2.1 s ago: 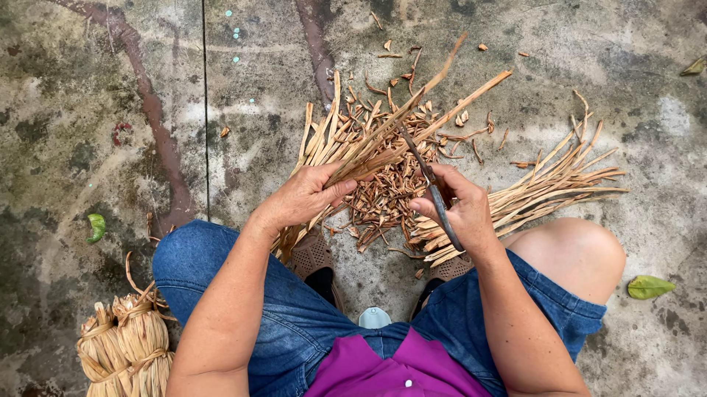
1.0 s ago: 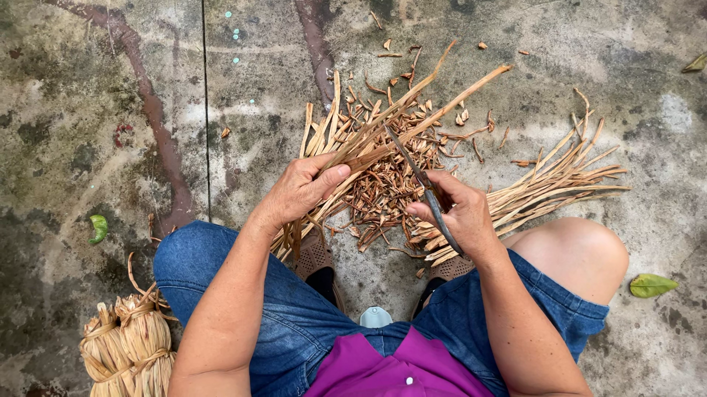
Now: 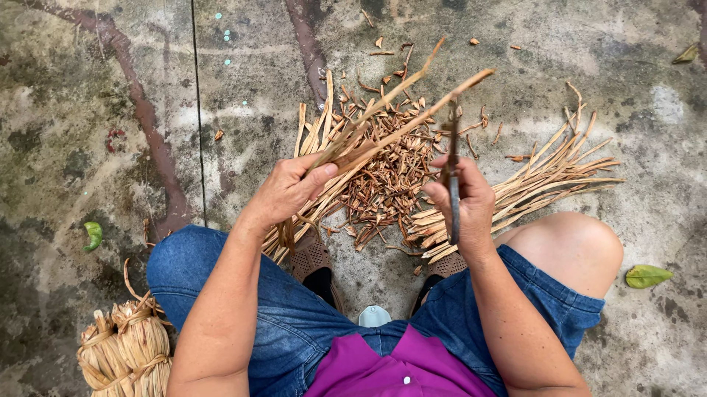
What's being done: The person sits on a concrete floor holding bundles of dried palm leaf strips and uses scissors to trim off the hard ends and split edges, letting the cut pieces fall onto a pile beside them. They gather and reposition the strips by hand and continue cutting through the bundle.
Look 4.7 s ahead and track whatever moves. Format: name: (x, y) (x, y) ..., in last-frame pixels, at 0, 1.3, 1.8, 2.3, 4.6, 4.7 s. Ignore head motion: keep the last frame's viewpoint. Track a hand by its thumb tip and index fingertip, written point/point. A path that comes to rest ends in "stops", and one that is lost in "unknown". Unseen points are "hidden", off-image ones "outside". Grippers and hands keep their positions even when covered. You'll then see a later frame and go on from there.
large metal scissors: (453, 176) (437, 159) (417, 166) (406, 177) hidden (627, 172)
bunch of long tapered dried leaf strips: (345, 157) (349, 163) (338, 130) (384, 158) hidden hidden
left hand: (333, 168)/(330, 183) (337, 182)/(339, 176) (337, 141)/(352, 147) (382, 164)/(373, 110) (319, 317)/(311, 306) (324, 269)/(318, 263)
right hand: (423, 184)/(435, 163) (429, 169)/(419, 163) (380, 197)/(395, 160) (371, 190)/(387, 162) unknown

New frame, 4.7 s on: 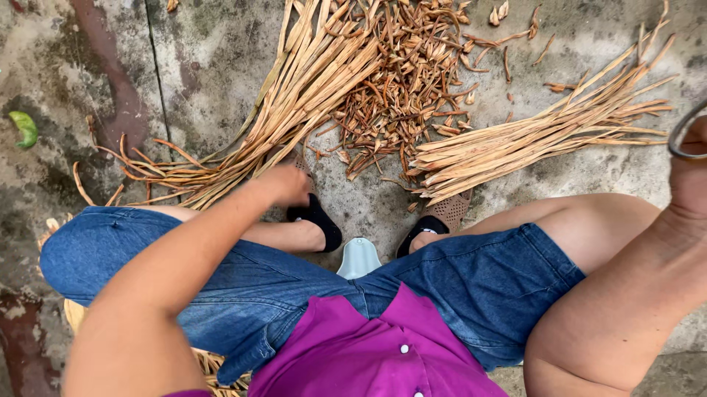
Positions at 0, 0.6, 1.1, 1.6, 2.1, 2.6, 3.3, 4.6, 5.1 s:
large metal scissors: (689, 135) (704, 117) (693, 65) (520, 30) (531, 24) (542, 30) (447, 71) (538, 41) (510, 50)
bunch of broad brown dried leaf strips: (289, 119) (310, 113) (289, 90) (379, 92) (412, 89) (395, 81) (380, 72) (411, 116) (393, 109)
left hand: (312, 196)/(306, 188) (325, 123)/(311, 103) (316, 71)/(308, 67) (384, 123)/(386, 118) (422, 117)/(430, 90) (409, 92)/(418, 75) (392, 78)/(399, 67) (420, 134)/(433, 116) (407, 111)/(412, 103)
right hand: outside outside (674, 57)/(676, 39) (462, 74)/(484, 28) (447, 76)/(493, 29) (464, 74)/(501, 23) (408, 103)/(432, 52) (458, 70)/(505, 28) (437, 78)/(483, 36)

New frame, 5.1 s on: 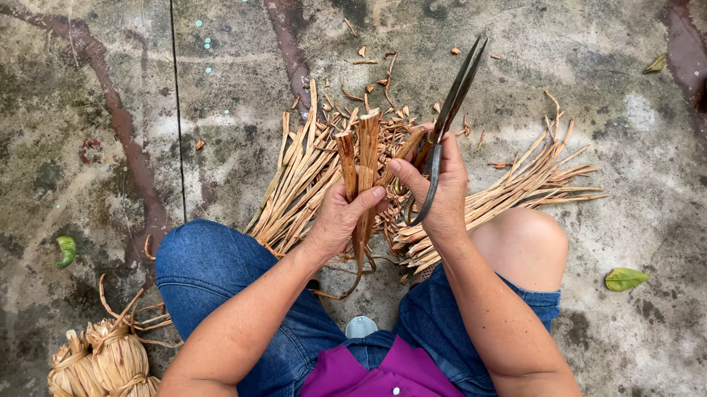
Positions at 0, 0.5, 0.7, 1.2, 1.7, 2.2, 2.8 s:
large metal scissors: (437, 138) (387, 169) (385, 169) (391, 163) (419, 153) (435, 144) (432, 143)
bunch of broad brown dried leaf strips: (365, 187) (346, 170) (344, 170) (350, 173) (364, 178) (368, 179) (374, 190)
left hand: (377, 189)/(381, 184) (350, 168)/(359, 172) (350, 169)/(358, 174) (356, 172)/(371, 168) (377, 182)/(382, 165) (380, 187)/(381, 167) (394, 205)/(379, 164)
right hand: (392, 162)/(417, 132) (360, 191)/(378, 151) (359, 193)/(377, 151) (370, 180)/(376, 164) (379, 173)/(401, 144) (388, 165)/(408, 140) (395, 162)/(411, 137)

